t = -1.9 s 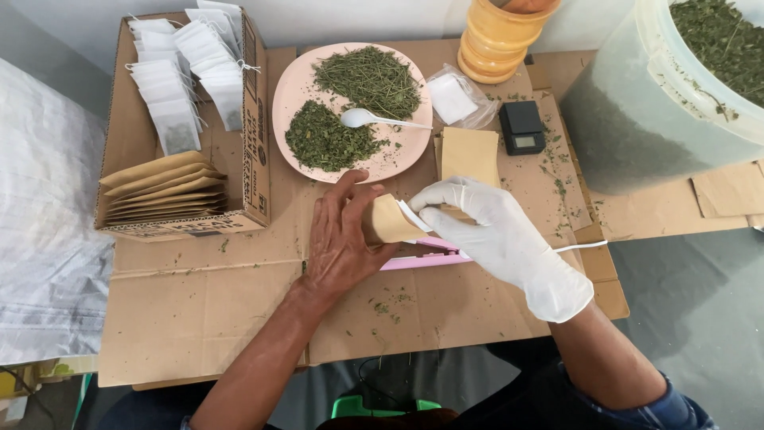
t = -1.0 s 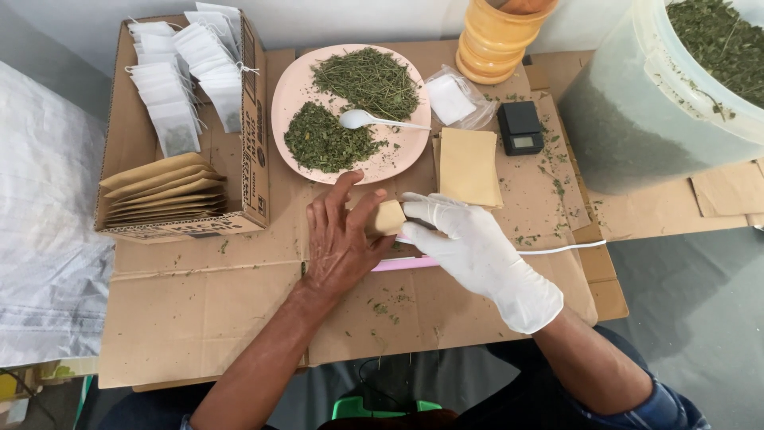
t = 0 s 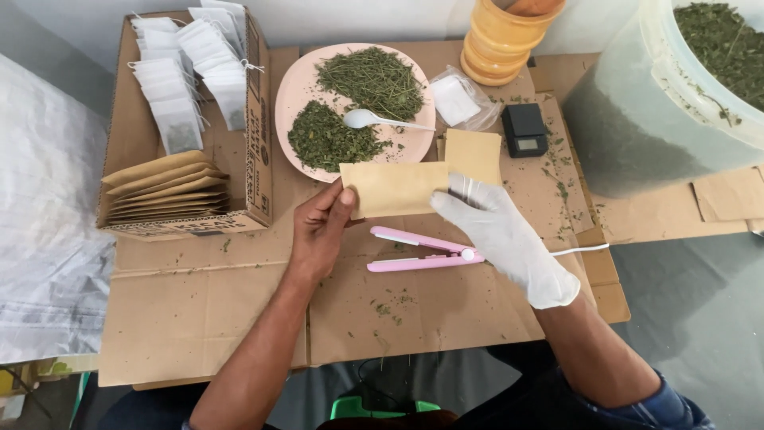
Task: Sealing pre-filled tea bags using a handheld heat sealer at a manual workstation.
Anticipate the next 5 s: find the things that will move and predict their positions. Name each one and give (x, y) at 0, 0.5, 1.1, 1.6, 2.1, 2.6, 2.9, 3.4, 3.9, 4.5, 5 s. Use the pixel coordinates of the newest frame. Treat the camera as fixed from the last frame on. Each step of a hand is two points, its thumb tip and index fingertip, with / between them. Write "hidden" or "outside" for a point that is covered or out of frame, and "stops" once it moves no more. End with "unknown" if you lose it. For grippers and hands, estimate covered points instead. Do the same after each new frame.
kraft paper pouch: (394, 189) (393, 196) (403, 200) (390, 191) (390, 214) (384, 207) (370, 197) (395, 204) (398, 250) (395, 258) (359, 222)
left hand: (340, 196)/(347, 176) (340, 201)/(347, 180) (368, 213)/(370, 181) (359, 214)/(358, 194) (374, 225)/(377, 231) (372, 201)/(386, 231) (345, 207)/(369, 216) (393, 233)/(391, 222) (392, 227)/(391, 223) (379, 226)/(383, 219) (340, 197)/(340, 191)
right hand: (424, 190)/(414, 178) (406, 212)/(397, 193) (403, 208)/(400, 196) (428, 206)/(420, 193) (404, 228)/(391, 218) (400, 219)/(392, 197) (433, 199)/(430, 171) (421, 203)/(420, 192) (410, 230)/(403, 214) (415, 223)/(404, 216) (425, 235)/(430, 206)

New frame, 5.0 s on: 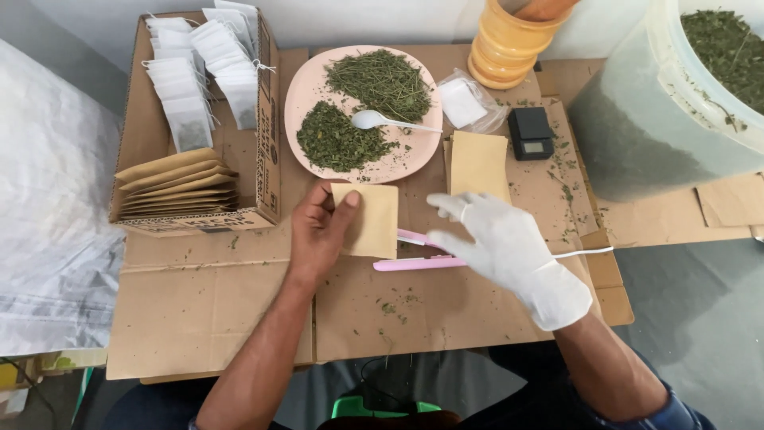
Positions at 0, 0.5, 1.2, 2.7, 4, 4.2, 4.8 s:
kraft paper pouch: (366, 221) (356, 223) (378, 239) (394, 254) (391, 252) (392, 249) (395, 242)
pink handheld heat sealer: (427, 252) (433, 251) (472, 198) (424, 224) (420, 218) (423, 215) (430, 209)
left hand: (347, 195)/(348, 190) (341, 195)/(343, 181) (369, 208)/(373, 187) (371, 238)/(382, 188) (371, 234)/(359, 178) (372, 232)/(359, 172) (386, 228)/(381, 175)
right hand: (432, 234)/(437, 206) (434, 278)/(435, 239) (456, 225)/(462, 182) (420, 247)/(422, 220) (414, 240)/(415, 216) (418, 236)/(421, 212) (422, 230)/(429, 210)

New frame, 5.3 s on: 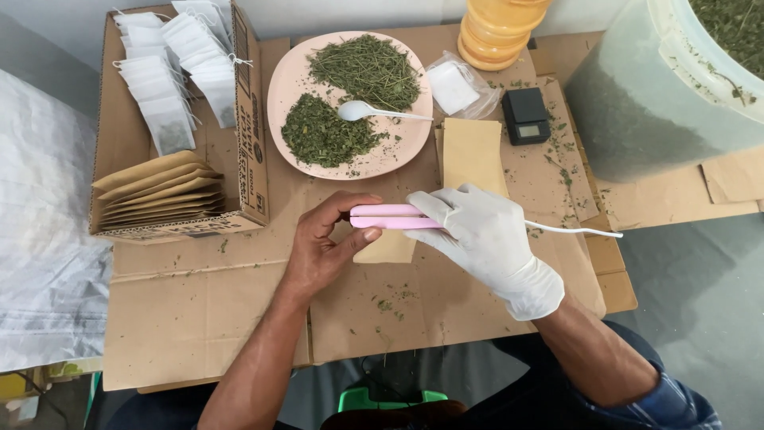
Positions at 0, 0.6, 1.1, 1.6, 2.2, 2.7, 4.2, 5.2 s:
kraft paper pouch: (387, 242) (386, 242) (386, 240) (384, 238) (383, 220) (384, 215) (379, 192) (356, 182)
pink handheld heat sealer: (406, 216) (405, 215) (406, 216) (403, 217) (412, 199) (413, 203) (408, 167) (382, 158)
left hand: (377, 229)/(378, 198) (373, 229)/(373, 198) (372, 228)/(372, 199) (371, 228)/(373, 200) (381, 223)/(383, 209) (376, 219)/(380, 206) (370, 184)/(372, 179) (319, 168)/(333, 157)
right hand: (411, 226)/(416, 207) (411, 224)/(414, 202) (410, 227)/(413, 201) (402, 230)/(409, 207) (418, 211)/(422, 187) (416, 210)/(409, 203) (408, 179)/(416, 160) (386, 172)/(394, 143)

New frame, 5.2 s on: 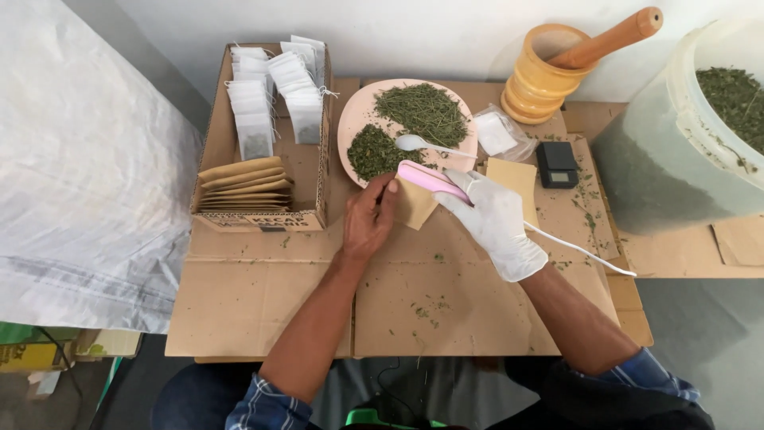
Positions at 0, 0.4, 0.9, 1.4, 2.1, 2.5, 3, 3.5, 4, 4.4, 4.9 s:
kraft paper pouch: (415, 201) (419, 204) (419, 206) (426, 207) stops
left hand: (387, 185)/(398, 177) (388, 187)/(397, 185) (392, 190)/(399, 185) (398, 193)/(403, 190) (401, 190)/(407, 188) (400, 192)/(405, 192) (398, 189)/(405, 195) (395, 188)/(407, 187) (404, 187)/(413, 187) stops
right hand: (440, 195)/(447, 173) (440, 199)/(449, 177) (437, 197)/(448, 185) (444, 201)/(451, 189) (452, 200)/(450, 202) (451, 201)/(452, 198) (447, 201)/(454, 182) stops

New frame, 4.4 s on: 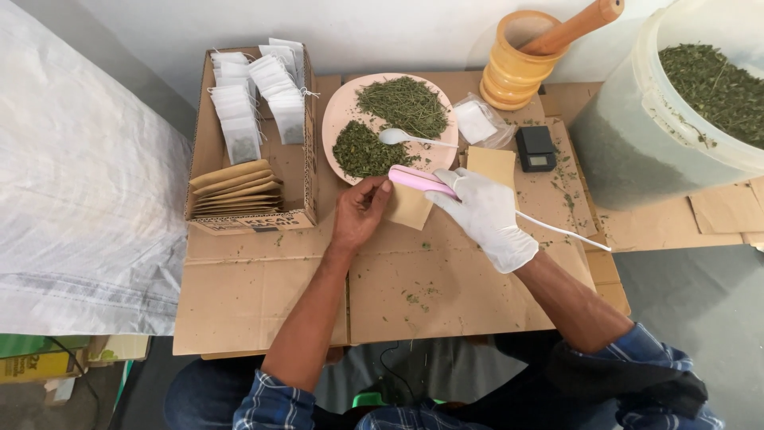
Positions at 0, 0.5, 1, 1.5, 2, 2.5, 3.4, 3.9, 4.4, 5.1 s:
right hand: (429, 195)/(433, 173) (427, 194)/(434, 174) (424, 192)/(428, 172) (426, 192)/(430, 172) (427, 192)/(431, 173) (426, 193)/(430, 175) (428, 189)/(433, 182) (431, 190)/(432, 189) (433, 191)/(432, 190) (428, 192)/(437, 178)

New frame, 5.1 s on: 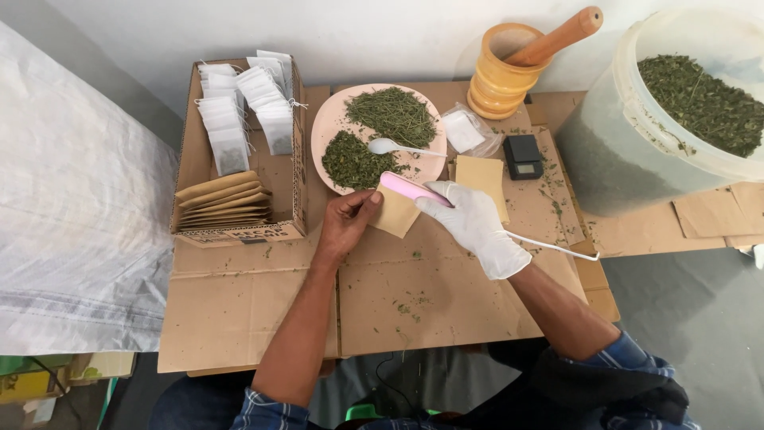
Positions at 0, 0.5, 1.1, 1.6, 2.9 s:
kraft paper pouch: (395, 209) (396, 210) (396, 211) (397, 210) (348, 195)
pink handheld heat sealer: (417, 191) (417, 191) (416, 190) (416, 190) (456, 217)
left hand: (378, 196)/(384, 193) (379, 195)/(387, 193) (379, 196)/(386, 195) (382, 196)/(387, 191) (324, 198)/(328, 190)
right hand: (417, 201)/(426, 186) (417, 201)/(426, 184) (417, 202)/(423, 182) (418, 202)/(423, 182) (455, 235)/(460, 204)

